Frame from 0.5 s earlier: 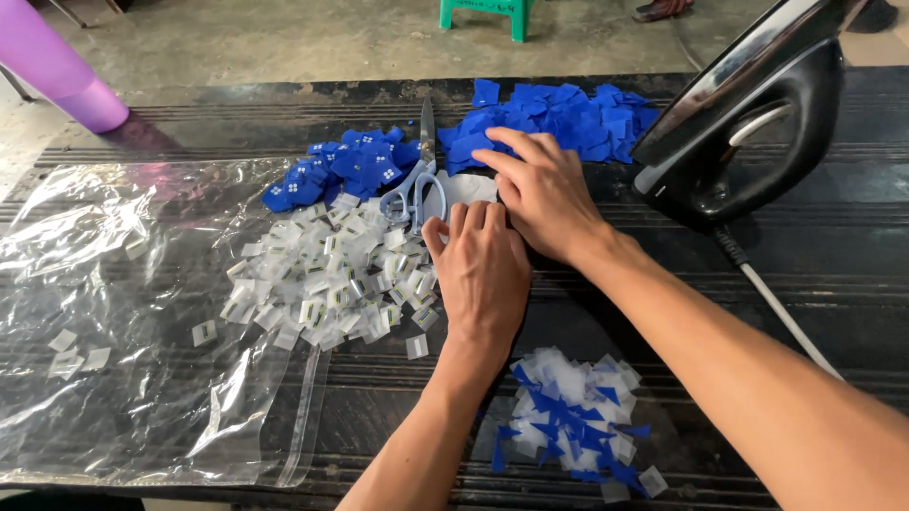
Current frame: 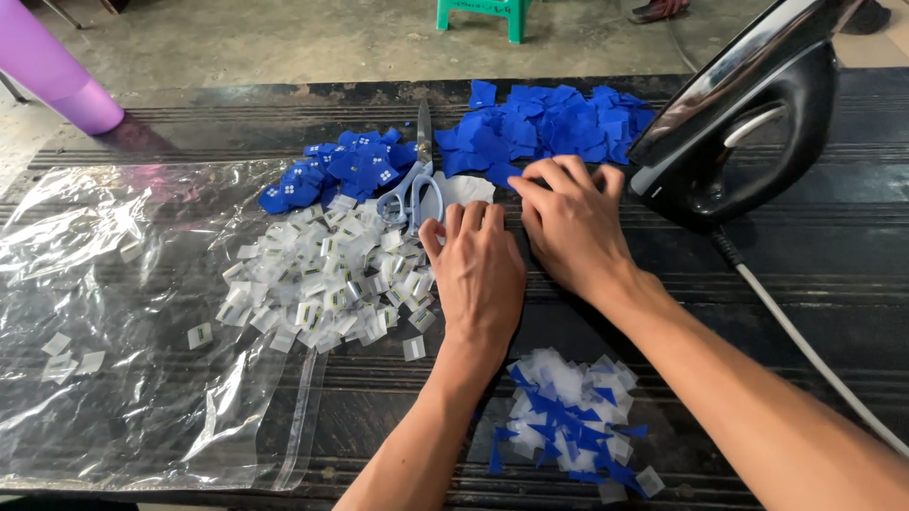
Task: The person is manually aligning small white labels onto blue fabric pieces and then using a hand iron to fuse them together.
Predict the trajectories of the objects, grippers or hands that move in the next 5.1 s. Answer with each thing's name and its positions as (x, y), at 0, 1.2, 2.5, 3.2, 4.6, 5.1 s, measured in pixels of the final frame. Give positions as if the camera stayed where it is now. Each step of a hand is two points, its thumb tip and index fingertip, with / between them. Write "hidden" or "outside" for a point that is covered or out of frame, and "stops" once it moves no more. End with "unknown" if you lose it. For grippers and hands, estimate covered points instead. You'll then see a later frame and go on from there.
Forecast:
left hand: (493, 236)/(503, 228) (502, 245)/(515, 227) (398, 247)/(390, 245) (372, 228)/(379, 231) (556, 234)/(560, 228) (542, 231)/(549, 221)
right hand: (528, 203)/(513, 190) (566, 252)/(563, 235) (574, 243)/(566, 238) (575, 241)/(567, 236) (567, 246)/(573, 231) (571, 242)/(574, 230)

